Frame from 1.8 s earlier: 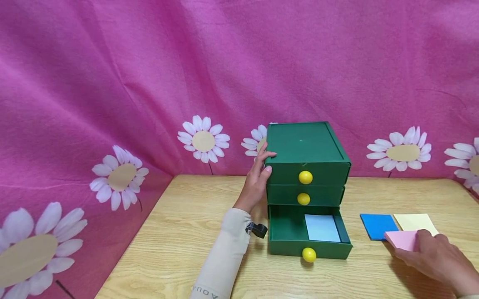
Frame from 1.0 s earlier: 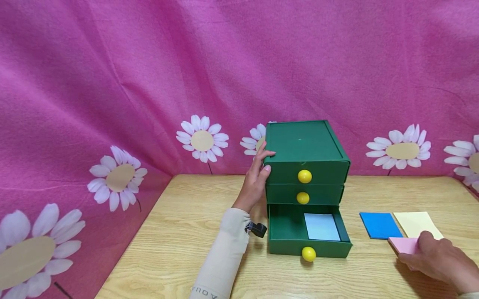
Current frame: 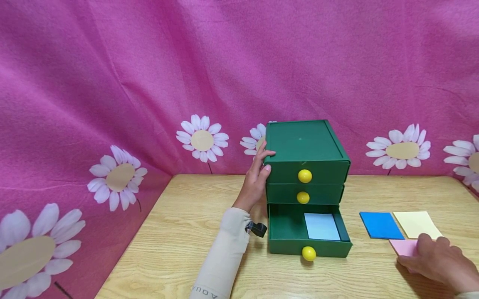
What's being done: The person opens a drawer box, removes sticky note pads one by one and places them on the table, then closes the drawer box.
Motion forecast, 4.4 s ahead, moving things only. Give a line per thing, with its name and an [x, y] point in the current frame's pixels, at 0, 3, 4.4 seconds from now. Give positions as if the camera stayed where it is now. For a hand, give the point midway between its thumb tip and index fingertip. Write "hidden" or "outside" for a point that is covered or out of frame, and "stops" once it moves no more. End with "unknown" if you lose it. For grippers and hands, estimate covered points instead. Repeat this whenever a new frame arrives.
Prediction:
pink sticky note pad: [411, 250] [420, 256] [420, 256]
right hand: [407, 255] [405, 245] [348, 216]

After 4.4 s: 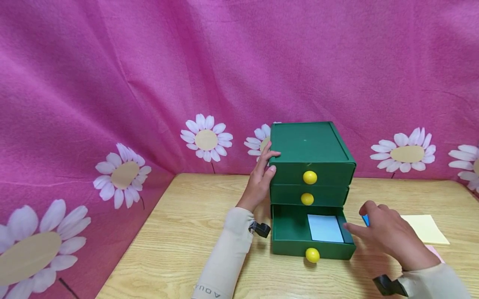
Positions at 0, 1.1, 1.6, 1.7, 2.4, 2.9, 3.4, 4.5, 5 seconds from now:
light blue sticky note pad: [326, 228] [326, 228] [323, 227] [323, 227] [316, 223] [312, 222] [309, 222] [306, 224] [305, 222]
right hand: [352, 218] [325, 220] [319, 223] [319, 223] [312, 221] [309, 222] [305, 222] stops

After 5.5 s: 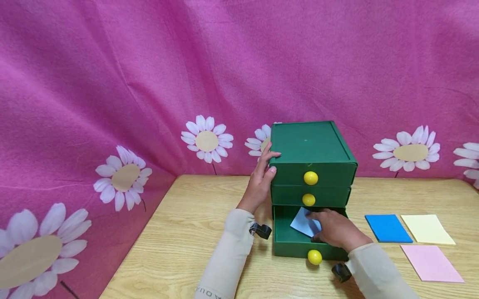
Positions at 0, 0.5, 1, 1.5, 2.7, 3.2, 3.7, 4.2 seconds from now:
light blue sticky note pad: [307, 223] [306, 222] [306, 220] [307, 219] [315, 218] [317, 220] [324, 217] [332, 219]
right hand: [308, 225] [307, 225] [307, 223] [308, 221] [317, 217] [319, 218] [324, 218] [333, 221]

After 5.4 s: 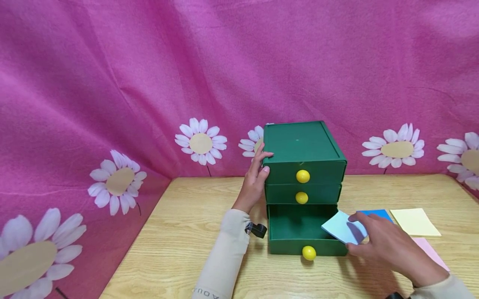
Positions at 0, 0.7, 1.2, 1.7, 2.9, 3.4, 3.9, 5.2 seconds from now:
light blue sticky note pad: [344, 228] [352, 230] [360, 227] [365, 226] [369, 247] [370, 249] [370, 253] [372, 254]
right hand: [346, 229] [352, 232] [360, 230] [366, 229] [368, 249] [368, 253] [370, 260] [372, 255]

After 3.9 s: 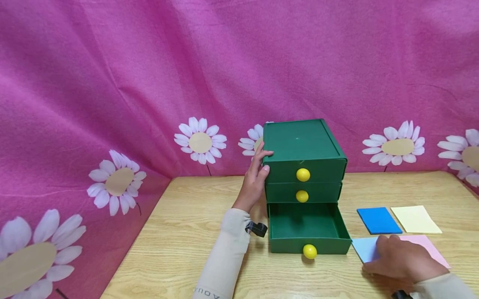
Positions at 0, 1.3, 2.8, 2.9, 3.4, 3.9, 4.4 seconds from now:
right hand: [370, 258] [373, 253] [350, 229] [346, 229] [331, 230] [321, 240] [311, 251]

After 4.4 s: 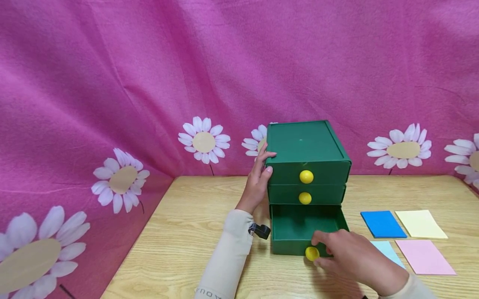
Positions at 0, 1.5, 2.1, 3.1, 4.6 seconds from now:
green drawer with yellow knob: [311, 236] [311, 235] [310, 234] [310, 228] [307, 214]
right hand: [313, 253] [309, 256] [307, 254] [307, 246] [304, 227]

